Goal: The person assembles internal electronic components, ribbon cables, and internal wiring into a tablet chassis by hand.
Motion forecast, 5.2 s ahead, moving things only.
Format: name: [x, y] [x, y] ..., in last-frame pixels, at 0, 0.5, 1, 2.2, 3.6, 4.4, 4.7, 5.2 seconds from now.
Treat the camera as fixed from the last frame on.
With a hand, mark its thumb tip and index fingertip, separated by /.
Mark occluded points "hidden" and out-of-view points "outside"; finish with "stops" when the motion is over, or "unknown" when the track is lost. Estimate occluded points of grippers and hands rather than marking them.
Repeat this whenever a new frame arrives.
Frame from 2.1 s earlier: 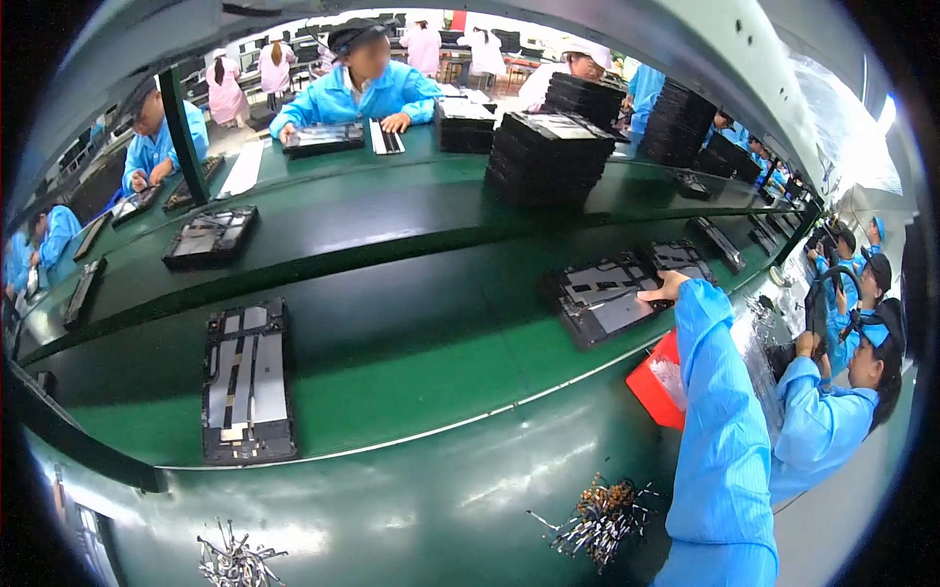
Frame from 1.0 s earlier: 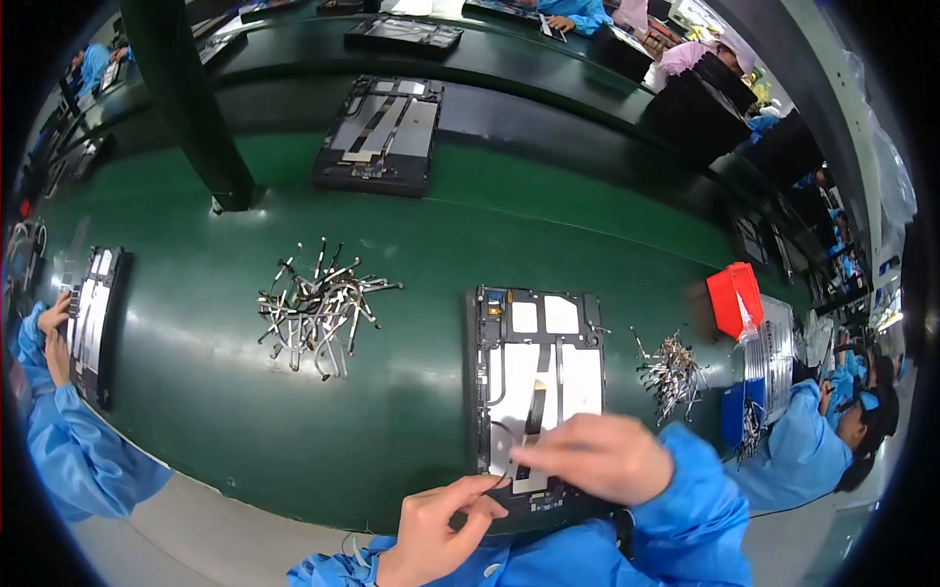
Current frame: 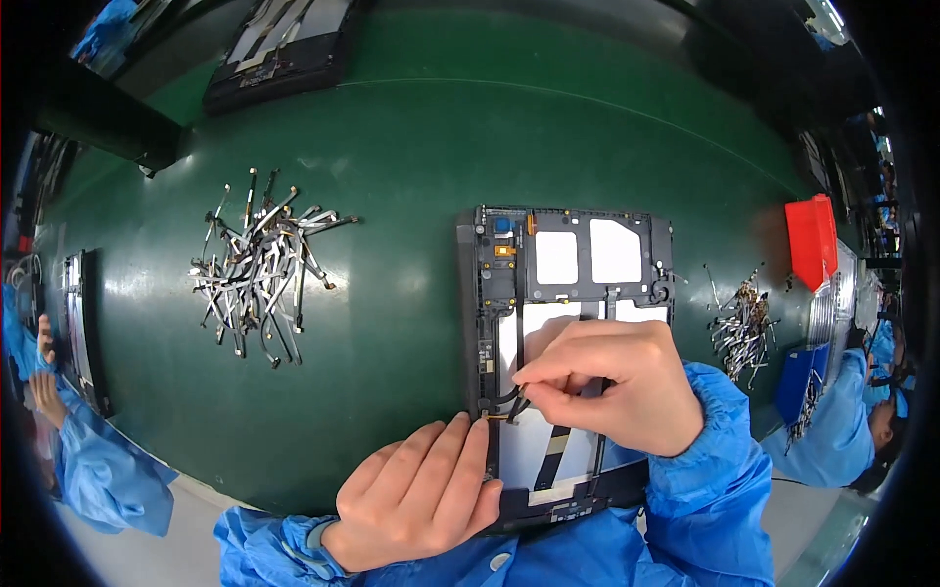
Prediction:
open black tablet chassis: [570, 360] [570, 360] [570, 360] [570, 360] [610, 241] outside stops
thin black ribbon cable: [515, 405] [517, 404] [520, 402] [518, 373] [551, 193] hidden hidden hidden
thin black ribbon cable: hidden hidden hidden hidden hidden [219, 223] [247, 317] [304, 370]
left hand: [492, 473]/[476, 426] [495, 467]/[478, 439] [551, 475]/[525, 445] [533, 442]/[529, 416] [367, 282]/[370, 264] [229, 221]/[237, 217] [187, 321]/[196, 312] [332, 420]/[325, 415]
right hand: [537, 391]/[534, 379] [538, 392]/[532, 378] [545, 380]/[536, 358] [531, 346]/[530, 325] [702, 255]/[707, 184] [483, 84]/[453, 52] [306, 307]/[282, 292] [289, 381]/[299, 347]

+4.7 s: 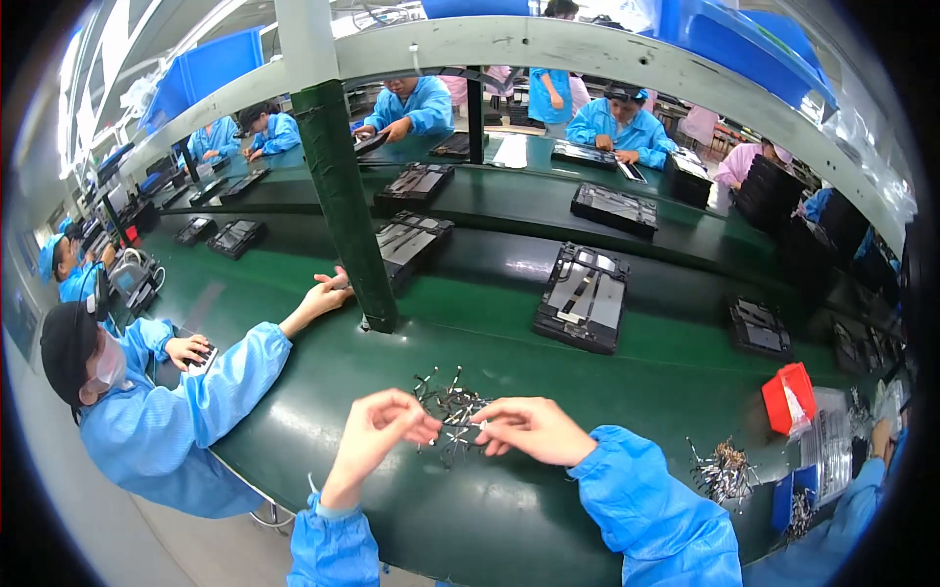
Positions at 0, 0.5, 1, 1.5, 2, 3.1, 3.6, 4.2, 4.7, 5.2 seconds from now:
open black tablet chassis: [761, 326] [761, 326] [761, 326] [761, 326] [761, 326] [717, 324] [647, 357] [608, 479] stops
thin black ribbon cable: [454, 426] [459, 468] [520, 497] [556, 517] [552, 517] [696, 310] [672, 392] [586, 551] [587, 485] [577, 486]
left hand: [421, 414]/[422, 413] [462, 501]/[463, 494] [516, 515]/[525, 503] [548, 541]/[557, 522] [543, 545]/[564, 525] [688, 327]/[695, 325] [673, 412]/[676, 409] [576, 572]/[584, 561] [537, 524]/[539, 501] [547, 519]/[554, 502]
right hand: [487, 430]/[471, 422] [449, 471]/[456, 458] [529, 474]/[531, 449] [570, 532]/[569, 520] [573, 533]/[572, 521] [759, 333]/[766, 322] [703, 328]/[699, 318] [610, 539]/[586, 533] [583, 491]/[582, 477] [580, 490]/[578, 469]

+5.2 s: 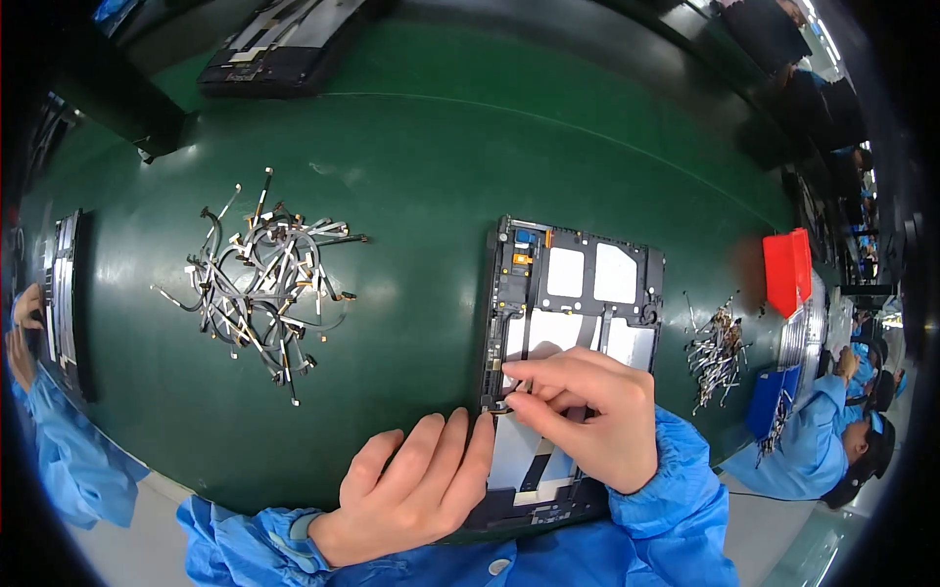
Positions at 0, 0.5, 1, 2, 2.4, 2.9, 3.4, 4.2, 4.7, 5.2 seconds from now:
open black tablet chassis: [570, 367] [570, 367] [570, 367] [570, 367] [570, 367] [571, 389] [605, 157] outside stops
thin black ribbon cable: [514, 398] [517, 395] [524, 380] [520, 374] [517, 378] [525, 378] [559, 78] hidden hidden hidden
thin black ribbon cable: hidden hidden hidden hidden hidden hidden hidden [224, 221] [175, 301] [285, 365]
left hand: [466, 456]/[475, 423] [514, 473]/[514, 458] [518, 456]/[503, 449] [524, 467]/[512, 438] [516, 453]/[508, 445] [496, 488]/[464, 400] [306, 234]/[318, 208] [219, 208]/[237, 191] [142, 289]/[160, 273] [285, 387]/[260, 337]
right hand: [520, 402]/[514, 365] [516, 399]/[507, 364] [529, 372]/[522, 346] [528, 342]/[533, 328] [539, 392]/[533, 357] [641, 411]/[663, 357] [690, 185]/[694, 142] [487, 180]/[465, 134] [356, 275]/[332, 249] [329, 350]/[302, 316]

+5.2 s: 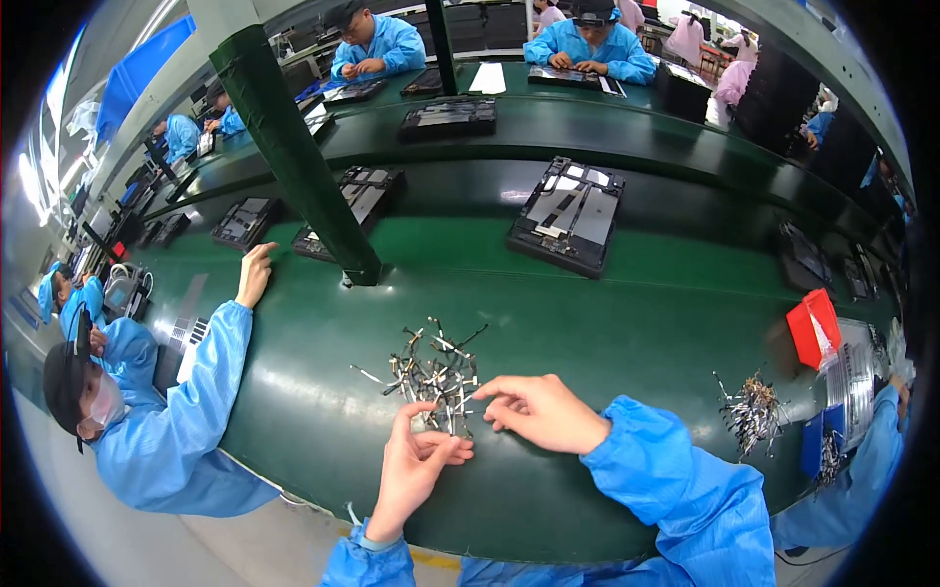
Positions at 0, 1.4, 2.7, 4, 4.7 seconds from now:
open black tablet chassis: [805, 257] [805, 257] [776, 260] [622, 438] [639, 431]
thin black ribbon cable: [455, 427] [577, 461] hidden [563, 392] [602, 424]
left hand: [454, 440]/[439, 410] [581, 503]/[587, 480] [598, 482]/[603, 483] [573, 410]/[577, 406] [617, 446]/[614, 455]
right hand: [494, 412]/[477, 394] [596, 494]/[599, 471] [793, 267]/[810, 285] [670, 388]/[651, 337] [680, 448]/[700, 396]

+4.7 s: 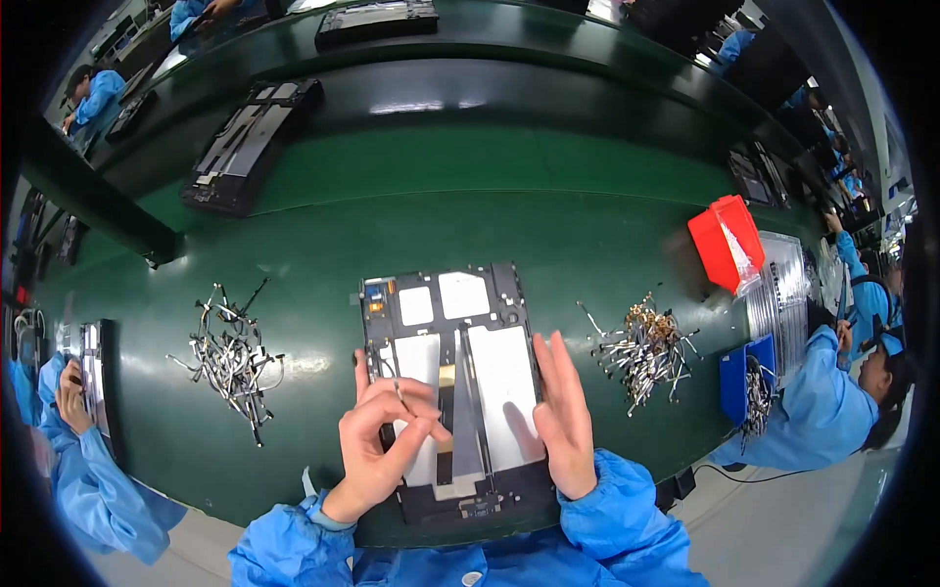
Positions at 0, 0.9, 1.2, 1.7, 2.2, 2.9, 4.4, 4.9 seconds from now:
open black tablet chassis: [455, 393] [467, 367] stops
thin black ribbon cable: [398, 389] [424, 381] [411, 381] [411, 390] [414, 387] [412, 368] [408, 382] [408, 382]
left hand: [425, 416]/[422, 429] [395, 458]/[386, 425] [405, 440]/[398, 417] [434, 455]/[428, 461] [447, 448]/[431, 450] [436, 436]/[417, 447] [422, 456]/[400, 435] [406, 478]/[385, 467]
right hand: [526, 411]/[553, 335] [428, 394]/[424, 384] [424, 392]/[418, 372] [427, 399]/[416, 377] [441, 380]/[429, 357] [431, 361]/[421, 345] [568, 388]/[571, 355] [465, 473]/[466, 388]

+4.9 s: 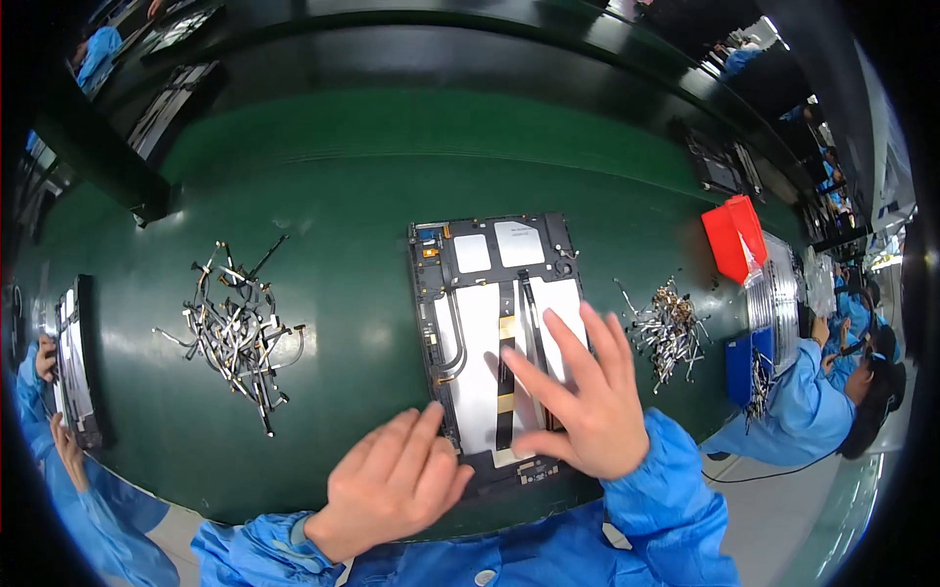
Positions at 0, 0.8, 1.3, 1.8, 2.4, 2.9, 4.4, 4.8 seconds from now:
open black tablet chassis: [502, 352] [504, 352] [461, 104] [415, 41] stops
thin black ribbon cable: hidden hidden hidden [259, 243] [345, 379] [384, 404] [583, 388] [598, 259]
thin black ribbon cable: hidden hidden hidden hidden [367, 402] [398, 337] [413, 379] [413, 379]
left hand: [451, 461]/[431, 451] [470, 500]/[470, 441] [271, 276]/[260, 263] [256, 262]/[258, 253] [362, 413]/[369, 405] [339, 402]/[346, 383] [565, 452]/[593, 407] [564, 432]/[603, 395]
right hand: [511, 452]/[518, 363] [581, 421]/[603, 359] [537, 127]/[555, 103] [461, 153]/[453, 118] [355, 336]/[336, 353] [384, 322]/[387, 308] [596, 424]/[615, 403] [720, 303]/[721, 294]

